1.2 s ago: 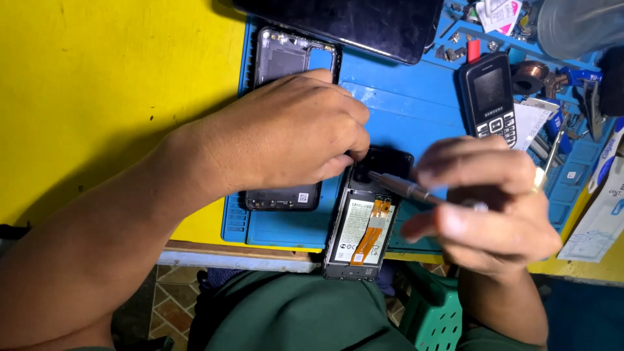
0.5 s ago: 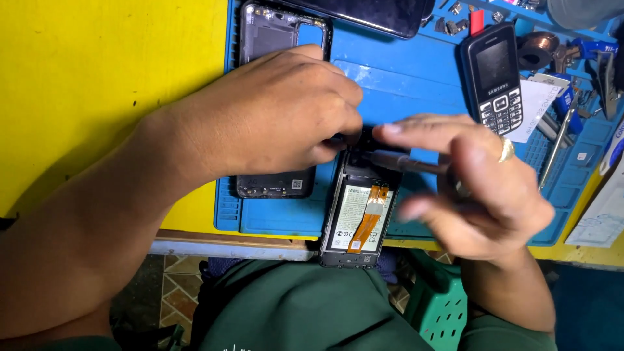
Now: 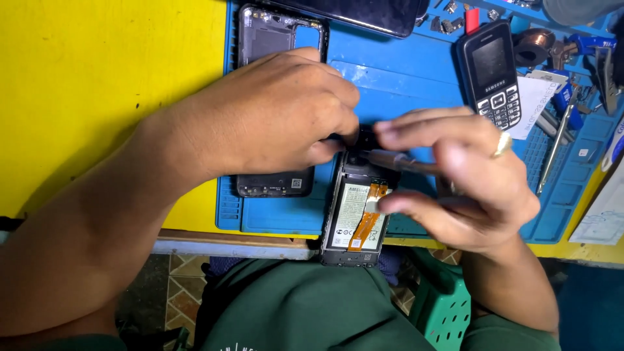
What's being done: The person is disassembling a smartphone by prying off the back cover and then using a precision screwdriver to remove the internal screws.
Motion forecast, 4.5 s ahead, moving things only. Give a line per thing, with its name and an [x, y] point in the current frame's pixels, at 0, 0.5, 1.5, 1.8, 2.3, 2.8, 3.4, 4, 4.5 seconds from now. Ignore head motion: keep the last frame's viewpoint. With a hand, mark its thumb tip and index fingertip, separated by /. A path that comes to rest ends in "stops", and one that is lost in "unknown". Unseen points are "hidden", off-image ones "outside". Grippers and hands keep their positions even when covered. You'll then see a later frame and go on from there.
silver precision screwdriver: [409, 164] [426, 178] [380, 188] [395, 196] hidden hidden hidden hidden hidden
left hand: [334, 140]/[337, 148] [334, 153]/[342, 149] [336, 162]/[339, 150] [333, 166]/[328, 164] [310, 184]/[298, 173] unknown
right hand: [394, 188]/[437, 157] [427, 192]/[476, 148] [380, 202]/[409, 197] [390, 244]/[408, 209] [429, 246]/[398, 220] [418, 216]/[373, 194] [446, 185]/[430, 195] [460, 135]/[487, 82] [396, 129]/[390, 91]

